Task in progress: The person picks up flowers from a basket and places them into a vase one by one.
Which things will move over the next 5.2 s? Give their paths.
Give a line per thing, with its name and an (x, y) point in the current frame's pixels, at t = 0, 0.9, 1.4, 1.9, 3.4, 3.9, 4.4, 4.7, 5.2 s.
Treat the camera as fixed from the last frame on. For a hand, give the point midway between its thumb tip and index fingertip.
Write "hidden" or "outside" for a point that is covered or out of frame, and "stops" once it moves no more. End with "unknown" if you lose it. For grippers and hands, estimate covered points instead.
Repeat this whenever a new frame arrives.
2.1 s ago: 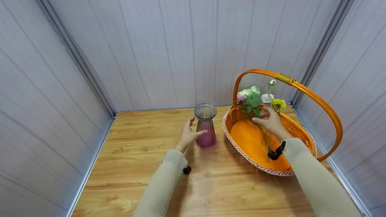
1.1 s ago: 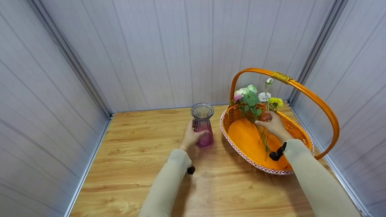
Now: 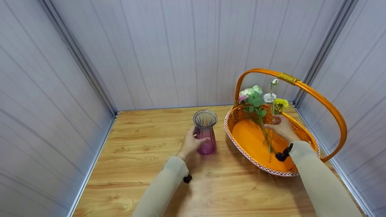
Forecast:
purple glass vase: (206, 133) (203, 141) stops
white flower with bud: (272, 105) (272, 105) (272, 105) (272, 105) (272, 105) (270, 102) (268, 101) (264, 102) (259, 104)
left hand: (204, 130) (202, 138) stops
right hand: (267, 120) (270, 120) (272, 123) (271, 125) (268, 121) (267, 114) (262, 111) (259, 110) (252, 114)

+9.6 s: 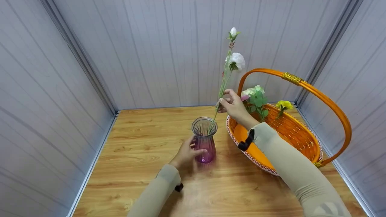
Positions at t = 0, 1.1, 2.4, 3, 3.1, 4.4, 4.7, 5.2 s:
white flower with bud: (226, 78) (203, 96) (198, 106) stops
right hand: (218, 96) (204, 114) (220, 113) (234, 113) (236, 112) (265, 113) (270, 114) (271, 118)

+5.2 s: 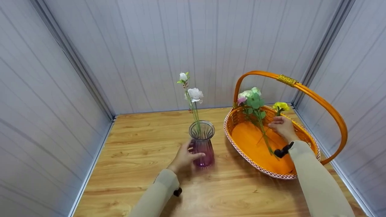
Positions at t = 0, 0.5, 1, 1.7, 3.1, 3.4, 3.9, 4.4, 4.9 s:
yellow carnation: (279, 113) (279, 113) (277, 114) (275, 112) (259, 109) (252, 108) (243, 106) (235, 101) (229, 94)
right hand: (268, 120) (269, 122) (270, 122) (269, 119) (257, 118) (250, 117) (241, 116) (233, 112) (226, 105)

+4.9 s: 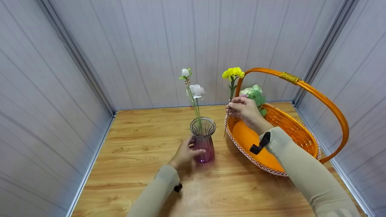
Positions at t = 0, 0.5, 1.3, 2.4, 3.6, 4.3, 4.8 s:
yellow carnation: (232, 91) (229, 87) (218, 94) (208, 108) (205, 126) stops
right hand: (227, 102) (222, 97) (213, 104) (206, 116) (229, 115) (243, 114) (251, 114)

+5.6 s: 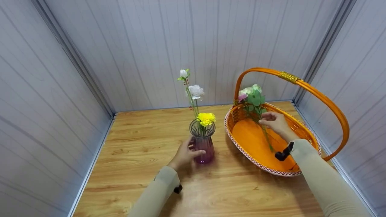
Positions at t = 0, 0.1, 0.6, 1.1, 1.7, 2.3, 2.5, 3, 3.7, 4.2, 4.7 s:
pale green rose with leaves: (257, 104) (257, 104) (257, 104) (257, 104) (257, 104) (259, 103) (261, 101) (267, 99) (264, 97) (259, 98) (250, 100)
right hand: (258, 117) (260, 118) (262, 118) (263, 121) (261, 124) (263, 123) (264, 121) (266, 119) (259, 119) (251, 120) (242, 124)

